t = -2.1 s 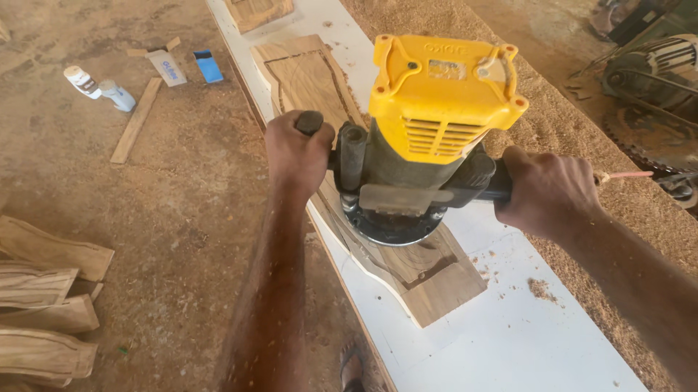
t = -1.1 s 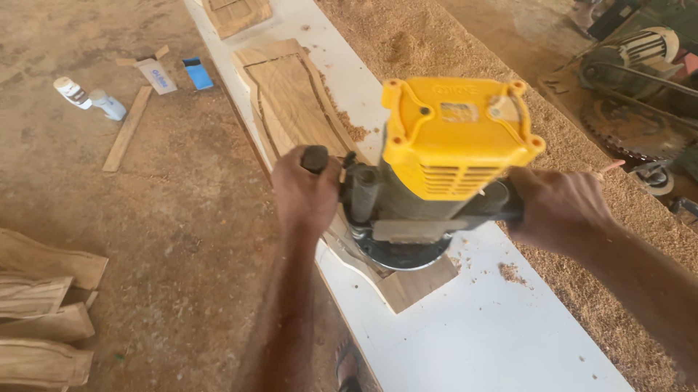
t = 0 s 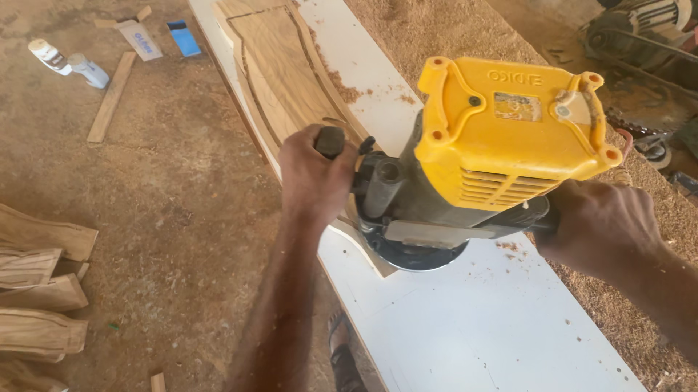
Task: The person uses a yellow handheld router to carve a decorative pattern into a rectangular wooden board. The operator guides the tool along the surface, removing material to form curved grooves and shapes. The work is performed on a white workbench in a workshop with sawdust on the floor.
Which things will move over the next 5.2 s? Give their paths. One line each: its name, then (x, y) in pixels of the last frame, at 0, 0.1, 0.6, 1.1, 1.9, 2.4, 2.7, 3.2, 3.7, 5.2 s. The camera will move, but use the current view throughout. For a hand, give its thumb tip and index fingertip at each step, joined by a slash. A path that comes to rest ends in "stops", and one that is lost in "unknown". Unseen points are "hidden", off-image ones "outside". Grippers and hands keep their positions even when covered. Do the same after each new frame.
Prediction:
yellow and black handheld router: (458, 180) (455, 183) (451, 181) (452, 146) (422, 132) (393, 84) (399, 97) (377, 66) (349, 67) (341, 76)
left hand: (345, 149)/(343, 158) (343, 151)/(340, 160) (334, 152)/(330, 159) (335, 129)/(332, 139) (314, 112)/(308, 116) (294, 75)/(293, 83) (294, 83)/(292, 85) (274, 64)/(272, 69) (250, 71)/(249, 80) (240, 86)/(238, 104)
right hand: (550, 211)/(557, 207) (547, 214)/(554, 218) (544, 212)/(551, 221) (536, 182)/(538, 172) (511, 165)/(513, 160) (483, 133)/(488, 123) (488, 137)/(493, 135) (462, 104)/(463, 88) (439, 93)/(437, 81) (430, 86)/(429, 76)

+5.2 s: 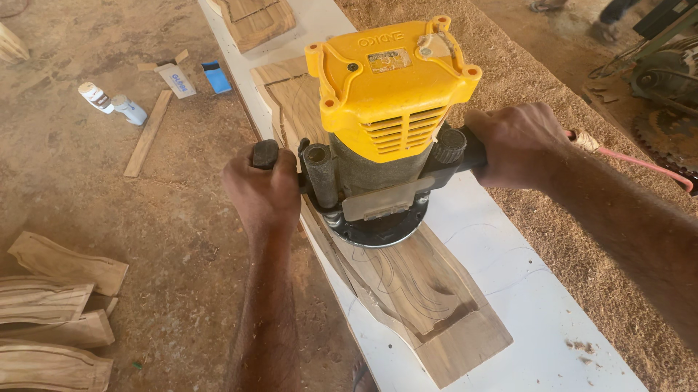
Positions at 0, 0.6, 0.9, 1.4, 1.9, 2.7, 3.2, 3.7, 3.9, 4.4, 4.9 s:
yellow and black handheld router: (385, 145) (388, 142) (389, 141) (389, 138) (393, 139) (416, 155) (424, 163) (425, 172) (426, 175) (431, 189) (439, 152)
left hand: (281, 158)/(280, 178) (280, 155)/(281, 176) (281, 153)/(279, 172) (277, 152)/(276, 171) (280, 149)/(278, 167) (303, 164)/(300, 183) (309, 171)/(306, 190) (309, 177)/(306, 194) (308, 176)/(304, 193) (305, 181)/(298, 201) (319, 159)/(319, 167)
right hand: (479, 150)/(478, 141) (482, 152)/(483, 141) (483, 150)/(486, 140) (487, 149)/(490, 138) (489, 155)/(496, 142) (507, 172)/(512, 160) (516, 178)/(521, 170) (526, 192)/(528, 182) (528, 195)/(532, 186) (544, 200)/(542, 203) (534, 184)/(536, 165)

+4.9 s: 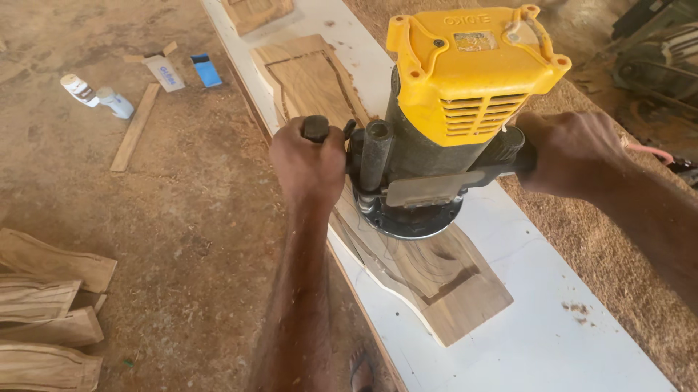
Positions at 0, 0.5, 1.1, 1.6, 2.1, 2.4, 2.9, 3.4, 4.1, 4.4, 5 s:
yellow and black handheld router: (442, 131) (442, 157) (421, 120) (405, 107) (402, 120) (406, 122) (413, 102) (412, 105) (415, 102) (419, 100) (436, 86)
left hand: (330, 137)/(329, 145) (332, 150)/(330, 163) (321, 113)/(318, 118) (313, 98)/(310, 102) (318, 94)/(317, 96) (317, 94)/(315, 104) (310, 97)/(309, 103) (317, 86)/(312, 99) (312, 90)/(309, 102) (312, 93)/(311, 101) (316, 90)/(315, 96)
right hand: (528, 161)/(529, 143) (533, 174)/(533, 167) (510, 153)/(510, 142) (497, 148)/(499, 137) (495, 159)/(503, 153) (496, 159)/(504, 159) (493, 132)/(500, 123) (495, 153)/(512, 155) (494, 150)/(510, 146) (505, 145)/(507, 134) (519, 130)/(535, 119)

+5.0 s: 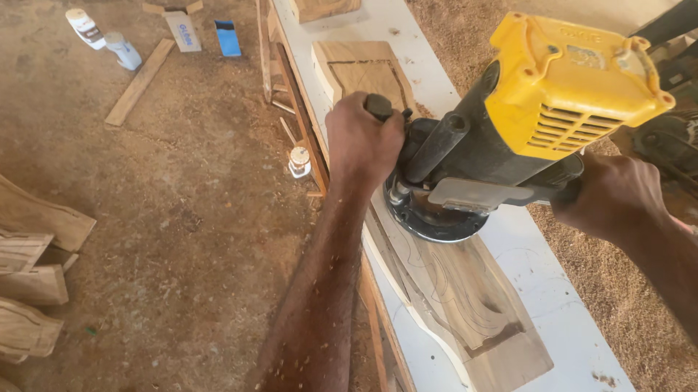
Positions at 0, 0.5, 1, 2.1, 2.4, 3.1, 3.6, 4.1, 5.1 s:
yellow and black handheld router: (504, 136) (516, 135) (514, 137) (504, 133) (510, 132) (517, 131) (517, 133) (512, 136) (473, 145)
left hand: (390, 116)/(385, 121) (393, 109)/(384, 120) (392, 108)/(388, 117) (378, 124)/(376, 130) (387, 128)/(386, 135) (392, 118)/(386, 121) (391, 114)/(381, 123) (390, 111)/(383, 121) (373, 110)/(368, 117)
right hand: (566, 193)/(584, 186) (562, 205)/(573, 177) (560, 207)/(574, 197) (563, 187)/(583, 183) (563, 172)/(590, 172) (567, 184)/(578, 166) (565, 194)/(573, 185) (560, 207)/(563, 183) (530, 204)/(552, 213)

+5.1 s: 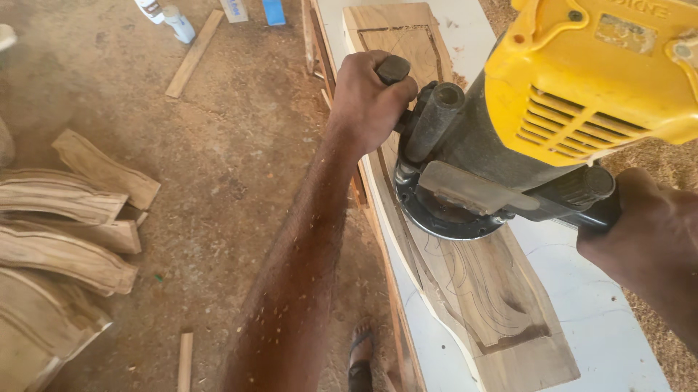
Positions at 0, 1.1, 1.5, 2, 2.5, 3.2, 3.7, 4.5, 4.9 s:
yellow and black handheld router: (523, 128) (496, 161) (514, 136) (523, 139) (523, 115) (507, 103) (494, 78) (484, 57) (481, 48)
left hand: (405, 87)/(399, 96) (380, 128)/(370, 142) (406, 94)/(397, 99) (415, 92)/(410, 95) (412, 70)/(407, 81) (383, 79)/(376, 89) (379, 58)/(372, 60) (371, 36)/(363, 53) (367, 29)/(360, 45)
right hand: (592, 200)/(619, 214) (612, 207)/(614, 194) (610, 209)/(621, 199) (615, 205)/(633, 203) (607, 182)/(622, 180) (589, 148)/(599, 139) (580, 139)/(591, 126) (572, 113)/(580, 102) (568, 99)/(571, 90)

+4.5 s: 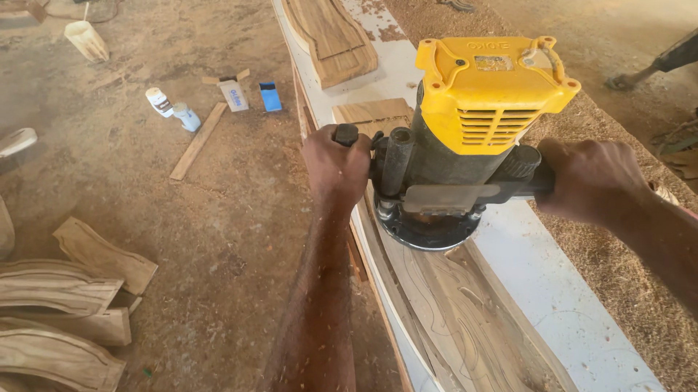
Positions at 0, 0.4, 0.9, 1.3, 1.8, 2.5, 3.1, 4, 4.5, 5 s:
yellow and black handheld router: (461, 146) (457, 139) (449, 129) (439, 124) (433, 130) (442, 156) (445, 168) (450, 193) (463, 198) (478, 203)
left hand: (362, 139)/(356, 151) (357, 134)/(352, 146) (351, 126)/(347, 139) (345, 123)/(343, 134) (343, 127)/(336, 135) (348, 164)/(346, 173) (350, 182)/(350, 195) (360, 221)/(357, 244) (376, 237)/(380, 256) (389, 248)/(386, 256)
right hand: (549, 184)/(554, 175) (542, 173)/(543, 164) (534, 162)/(525, 149) (523, 158)/(525, 150) (522, 164)/(519, 151) (533, 182)/(534, 168) (530, 184)/(533, 173) (537, 189)/(538, 185) (537, 182)/(544, 177) (383, 264)/(379, 277)

